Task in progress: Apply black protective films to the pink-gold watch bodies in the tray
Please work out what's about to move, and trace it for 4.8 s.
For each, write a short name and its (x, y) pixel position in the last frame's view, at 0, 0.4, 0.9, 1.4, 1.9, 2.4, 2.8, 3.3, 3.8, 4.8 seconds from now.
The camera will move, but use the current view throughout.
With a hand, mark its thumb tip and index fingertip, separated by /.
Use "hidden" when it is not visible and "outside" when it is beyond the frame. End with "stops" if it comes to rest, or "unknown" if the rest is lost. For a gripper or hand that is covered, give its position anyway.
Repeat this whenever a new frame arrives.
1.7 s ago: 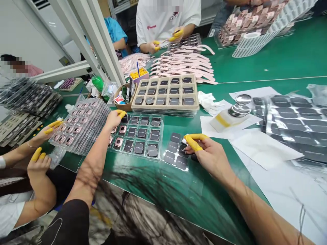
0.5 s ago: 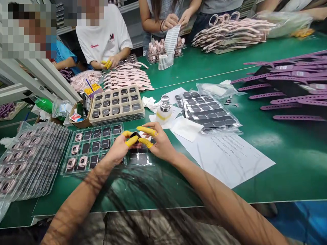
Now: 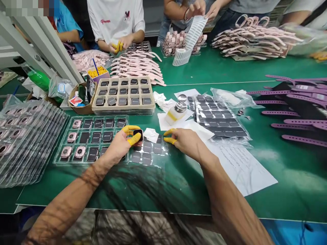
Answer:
pink-gold watch body: (138, 135) (139, 134) (142, 139) (142, 139) (149, 125) (153, 127) (146, 141) (147, 148) stops
clear sheet of black films: (147, 152) (147, 152) (147, 152) (147, 152) (147, 152) (146, 152) (140, 138) stops
small white wipe: (151, 135) (154, 128) (143, 135) (143, 139) (158, 128) stops
black protective film: hidden hidden hidden hidden hidden (154, 142) (157, 140) (148, 148) stops
left hand: (146, 137)/(139, 130) (147, 145)/(140, 129) (148, 147)/(145, 135) (148, 147)/(144, 133) (160, 134)/(152, 123) (161, 135)/(154, 125) (152, 152)/(150, 135) (150, 157)/(150, 142) stops

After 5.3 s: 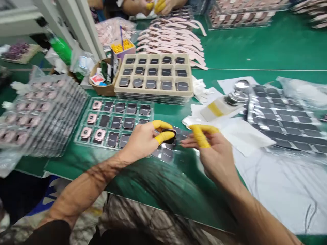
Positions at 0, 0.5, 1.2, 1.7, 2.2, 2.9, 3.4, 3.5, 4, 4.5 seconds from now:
pink-gold watch body: (169, 135) (101, 121) stops
pink-gold watch body: (100, 135) (100, 135) (95, 122) (170, 136) (169, 132) (164, 137) (164, 127) (164, 127) (181, 129) (178, 126)
clear sheet of black films: (168, 148) (164, 145) (170, 145) (171, 149) (172, 154) (172, 154) (172, 154) (172, 154) (163, 152) (172, 159)
small white wipe: (190, 122) (190, 122) (190, 122) (190, 122) (190, 121) (163, 133) (198, 129) stops
black protective film: (169, 134) (101, 122) hidden hidden hidden hidden hidden hidden hidden hidden
left hand: (169, 134)/(169, 130) (95, 120)/(96, 116) (99, 122)/(99, 115) (191, 142)/(171, 128) (180, 147)/(166, 123) (171, 150)/(170, 132) (173, 141)/(162, 121) (173, 139)/(162, 119) (192, 145)/(183, 127) (190, 142)/(177, 123)
right hand: (185, 130)/(187, 130) (175, 142)/(172, 142) (165, 144)/(162, 137) unknown

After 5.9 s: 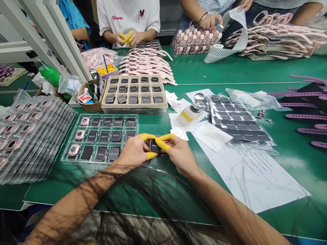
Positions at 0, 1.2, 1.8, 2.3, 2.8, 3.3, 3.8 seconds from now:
pink-gold watch body: (155, 146) (86, 153) stops
pink-gold watch body: (74, 150) (75, 153) (109, 148) (148, 143) (146, 138) (149, 141) (150, 141)
clear sheet of black films: (156, 163) (151, 153) (150, 157) (154, 156) stops
small white wipe: (179, 133) (179, 133) (179, 133) (179, 133) (175, 133) (161, 133) (154, 132)
black protective film: (155, 146) (87, 155) hidden hidden hidden hidden hidden
left hand: (154, 154)/(157, 144) (71, 158)/(79, 153) unknown
right hand: (154, 143)/(157, 141) (152, 148)/(151, 145) (147, 150)/(142, 143) (164, 145)/(161, 144) (175, 134)/(175, 134) (154, 134)/(154, 134) (158, 132)/(158, 134)

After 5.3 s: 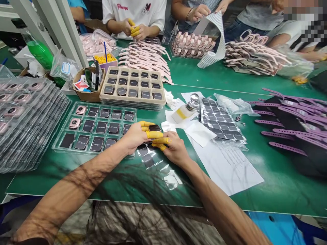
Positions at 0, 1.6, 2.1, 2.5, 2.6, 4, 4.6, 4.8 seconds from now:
pink-gold watch body: (154, 129) (158, 139) (76, 134) (66, 145) stops
pink-gold watch body: (75, 123) (75, 123) (75, 123) (75, 123) hidden (144, 128) (148, 136) (149, 136)
clear sheet of black films: (152, 157) (156, 153) (149, 148) (148, 148) (147, 148) (145, 152) stops
small white wipe: (168, 127) (168, 127) (168, 127) (168, 127) (168, 127) (168, 127) (151, 135) (149, 136)
black protective film: (152, 144) (159, 139) (76, 134) hidden hidden hidden hidden hidden
left hand: (164, 135)/(156, 126) (163, 150)/(162, 136) (77, 127)/(82, 126) (64, 131)/(71, 128) unknown
right hand: (156, 142)/(152, 144) (158, 137)/(163, 134) (155, 141)/(158, 132) (157, 141)/(157, 132) (154, 143)/(153, 136) (172, 133)/(174, 131) (163, 140)/(161, 140) (160, 145)/(155, 143)

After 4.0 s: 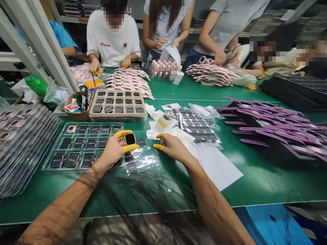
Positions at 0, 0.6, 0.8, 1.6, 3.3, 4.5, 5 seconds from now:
pink-gold watch body: (130, 139) (135, 145) (136, 144) (136, 148) (135, 145) (135, 146) (129, 139)
small white wipe: (152, 134) (137, 144) (134, 145) (131, 150) (139, 142) (137, 141) (154, 138)
left hand: (138, 147)/(131, 133) (141, 157)/(138, 141) (142, 158)/(139, 143) (139, 160)/(139, 148) (139, 154)/(138, 149) (141, 155)/(136, 139) (139, 148)/(129, 135)
right hand: (156, 141)/(157, 138) (147, 147)/(145, 148) (145, 153)/(140, 151) (139, 149)/(135, 150) (132, 140)/(132, 138) (136, 143)/(135, 143) (157, 137)/(152, 137)

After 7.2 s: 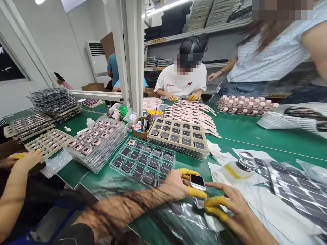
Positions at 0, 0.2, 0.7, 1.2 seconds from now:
pink-gold watch body: (198, 182) (191, 175) (194, 182) (193, 184)
clear sheet of black films: (186, 211) (189, 204) stops
black protective film: (200, 203) (211, 184) (197, 182) (195, 184)
left hand: (214, 202)/(200, 177) (204, 191)/(194, 170) (195, 195)/(195, 177) (193, 195)/(194, 179)
right hand: (211, 202)/(208, 202) (213, 184)/(213, 182) (201, 178)/(201, 179) (197, 179)/(198, 180)

